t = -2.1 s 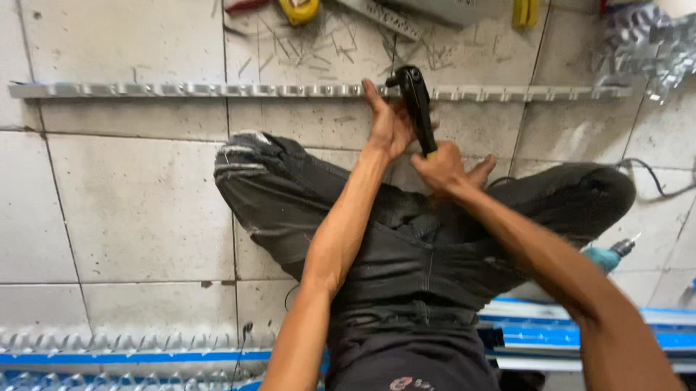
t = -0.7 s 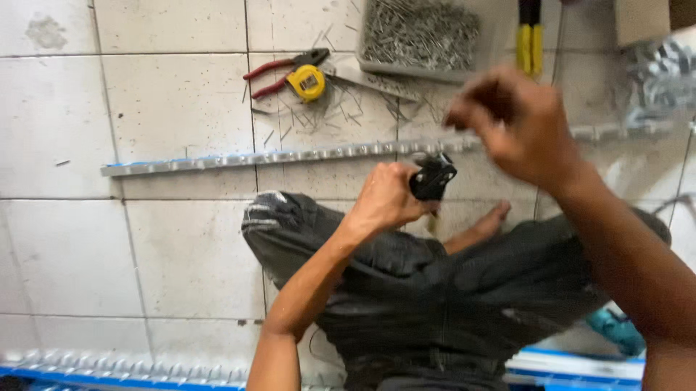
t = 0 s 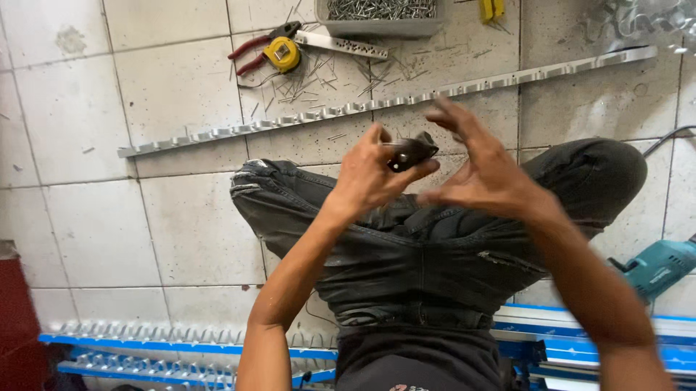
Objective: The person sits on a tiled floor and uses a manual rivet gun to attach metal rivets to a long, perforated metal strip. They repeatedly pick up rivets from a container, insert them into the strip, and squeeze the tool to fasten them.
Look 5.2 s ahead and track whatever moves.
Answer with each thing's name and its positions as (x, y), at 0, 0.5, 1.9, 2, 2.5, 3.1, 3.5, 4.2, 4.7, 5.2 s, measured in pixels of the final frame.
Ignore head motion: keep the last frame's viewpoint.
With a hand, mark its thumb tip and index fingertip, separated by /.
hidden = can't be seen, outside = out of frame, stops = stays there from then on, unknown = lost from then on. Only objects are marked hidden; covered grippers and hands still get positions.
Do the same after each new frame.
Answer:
black rivet gun with yellow grips: (407, 155) (444, 129) (386, 134) (395, 130) (384, 132) (387, 132) (386, 134) (410, 138) (358, 109) (362, 115)
long perforated metal strip: (381, 104) (353, 113) (310, 118) (314, 116) (320, 117) (324, 116) (325, 115) (332, 117) stops
left hand: (430, 168)/(407, 166) (387, 107)/(379, 93) (355, 99)/(383, 114) (363, 100)/(390, 116) (352, 102)/(383, 115) (354, 107)/(383, 114) (350, 103)/(382, 116) (338, 108)/(391, 106) (363, 111)/(360, 123) (369, 123)/(366, 134)
right hand: (422, 188)/(423, 124) (428, 145)/(432, 126) (386, 177)/(406, 147) (398, 168)/(413, 163) (382, 170)/(415, 153) (374, 173)/(414, 148) (383, 173)/(411, 168) (407, 166)/(421, 170) (406, 133)/(407, 165) outside

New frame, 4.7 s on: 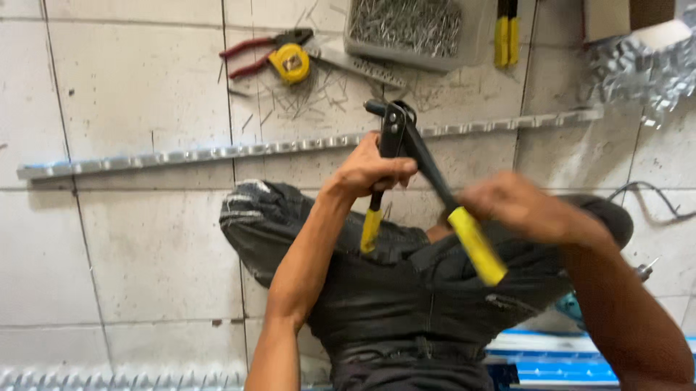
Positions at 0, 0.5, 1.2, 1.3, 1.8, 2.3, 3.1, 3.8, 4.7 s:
black rivet gun with yellow grips: (407, 161) (398, 160) (435, 201) (435, 209) (435, 226) (499, 194) (411, 169) (407, 181) (410, 172)
long perforated metal strip: (326, 142) (326, 142) (326, 142) (326, 142) (326, 142) (336, 142) (312, 144) (293, 150) (299, 154)
small silver rivet: hidden hidden (503, 196) (498, 215) (479, 168) (464, 130) (372, 138) hidden hidden
left hand: (416, 166)/(403, 173) (412, 173)/(400, 181) (433, 216)/(422, 202) (434, 223)/(423, 210) (462, 239)/(432, 226) (397, 148)/(396, 126) (371, 141)/(372, 133) (378, 132)/(405, 157) (381, 137)/(408, 162)
right hand: (468, 199)/(450, 222) (373, 10)/(374, 8) (511, 192)/(505, 187) (506, 212)/(499, 207) (470, 241)/(481, 186) (473, 215)/(459, 183) (406, 180)/(411, 161) (391, 216)/(411, 180) (409, 199)/(422, 201)

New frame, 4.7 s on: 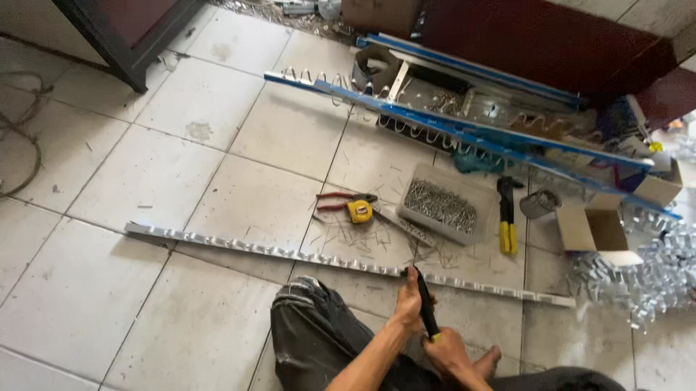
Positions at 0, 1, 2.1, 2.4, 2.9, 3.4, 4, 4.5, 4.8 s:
black rivet gun with yellow grips: (427, 308) (429, 315) (434, 277) (438, 311) (431, 306) (429, 326) (437, 335) (438, 336) (463, 344)
left hand: (411, 267)/(428, 294) (409, 271)/(426, 295) (442, 285)/(429, 286) (441, 315)/(429, 323) (446, 318)/(428, 325) (448, 341)/(432, 342) (443, 361)/(429, 335) (466, 361)/(447, 331) (495, 334)/(475, 327)
right hand: (421, 339)/(433, 346) (422, 348)/(441, 324) (463, 209)/(461, 223) (443, 222)/(453, 213) (441, 219)/(451, 204) (461, 210)/(465, 215) (463, 318)/(468, 311) (450, 342)/(458, 295) (448, 346)/(447, 335)

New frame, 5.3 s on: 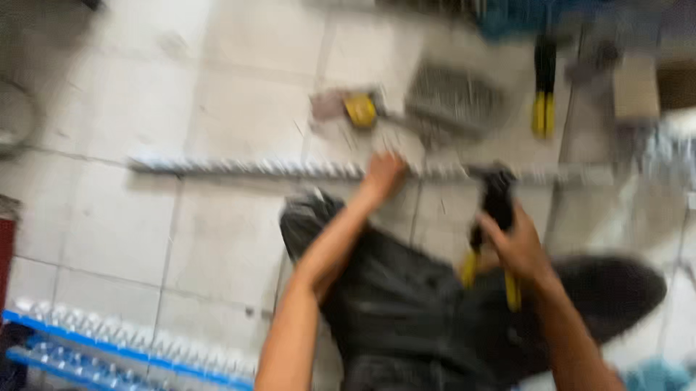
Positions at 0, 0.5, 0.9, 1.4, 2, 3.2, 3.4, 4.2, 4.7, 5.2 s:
black rivet gun with yellow grips: (495, 217) (457, 198) (449, 200) (439, 195) (441, 209) (436, 216) (436, 212) (440, 198) (444, 201) (450, 235)
long perforated metal strip: (370, 172) (355, 170) (350, 172) (338, 166) (340, 177) (341, 181) (352, 179) (383, 174) (391, 180) (391, 180)
left hand: (405, 173)/(405, 172) (412, 183)/(415, 162) (418, 176)/(418, 169) (410, 181)/(407, 162) (416, 168)/(432, 191) (414, 170)/(434, 192) (414, 168)/(434, 191) (410, 165)/(445, 179) (449, 199)/(443, 192) (451, 236)/(445, 234)
right hand: (481, 222)/(492, 209) (447, 198)/(456, 188) (441, 199)/(450, 195) (434, 205)/(442, 165) (438, 243)/(449, 246) (426, 247)/(454, 225) (426, 242)/(442, 244) (441, 235)/(447, 238) (504, 190)/(498, 229) (492, 115)/(486, 116)

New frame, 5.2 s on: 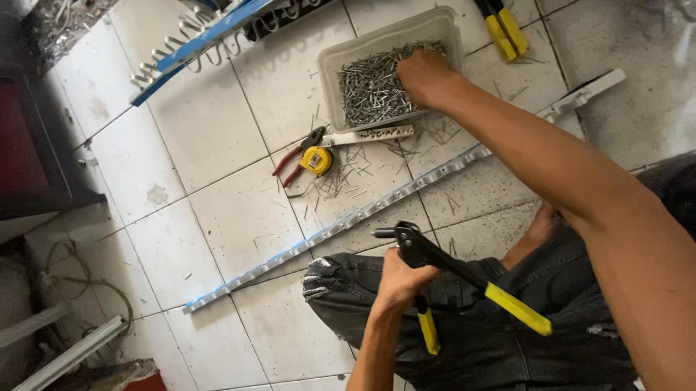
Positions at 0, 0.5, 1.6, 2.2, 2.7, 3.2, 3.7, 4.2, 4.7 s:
black rivet gun with yellow grips: (437, 266) (397, 272) (409, 303) (414, 302) (507, 261) (433, 222) (424, 212) (420, 221) (436, 212)
long perforated metal strip: (408, 189) (408, 189) (408, 189) (408, 189) (408, 189) (333, 219) (329, 224) (311, 238) (308, 241)
small silver rivet: hidden hidden hidden hidden (439, 201) (382, 203) hidden hidden hidden
left hand: (440, 266)/(432, 269) (421, 267)/(404, 271) (431, 308)/(407, 303) (439, 312)/(417, 303) (413, 221)/(399, 201) (386, 199)/(382, 189) (393, 189)/(391, 186) (390, 194)/(427, 197) (386, 194)/(426, 205)
right hand: (427, 88)/(422, 91) (408, 54)/(411, 51) (417, 311)/(403, 331) (416, 301)/(410, 290) (463, 272)/(468, 256) (423, 233)/(427, 214) (418, 222)/(420, 206) (418, 241)/(402, 185) (454, 240)/(466, 230)

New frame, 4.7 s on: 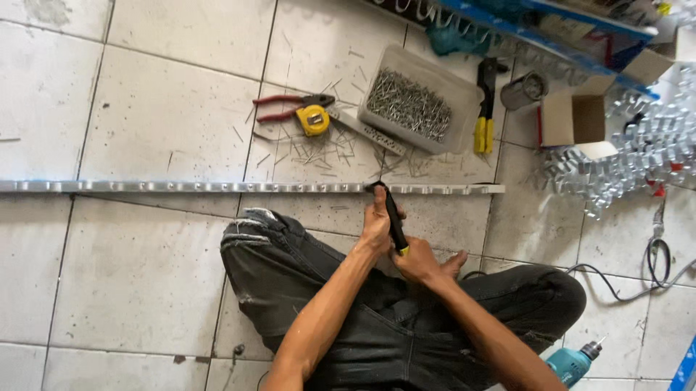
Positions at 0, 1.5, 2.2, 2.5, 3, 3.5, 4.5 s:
black rivet gun with yellow grips: (395, 224) (400, 228) (391, 226) (397, 210) (428, 226) (425, 245) (419, 266)
left hand: (378, 186)/(401, 213) (378, 189)/(386, 217) (351, 183)/(392, 205) (359, 182)/(396, 211) (437, 227)/(422, 232) (437, 261)/(425, 259) (418, 290)/(408, 264)
right hand: (388, 254)/(396, 251) (402, 247)/(408, 242) (391, 257)/(397, 257) (389, 247)/(398, 256) (463, 133)/(452, 151) (428, 123)/(434, 125) (465, 270)/(465, 266)

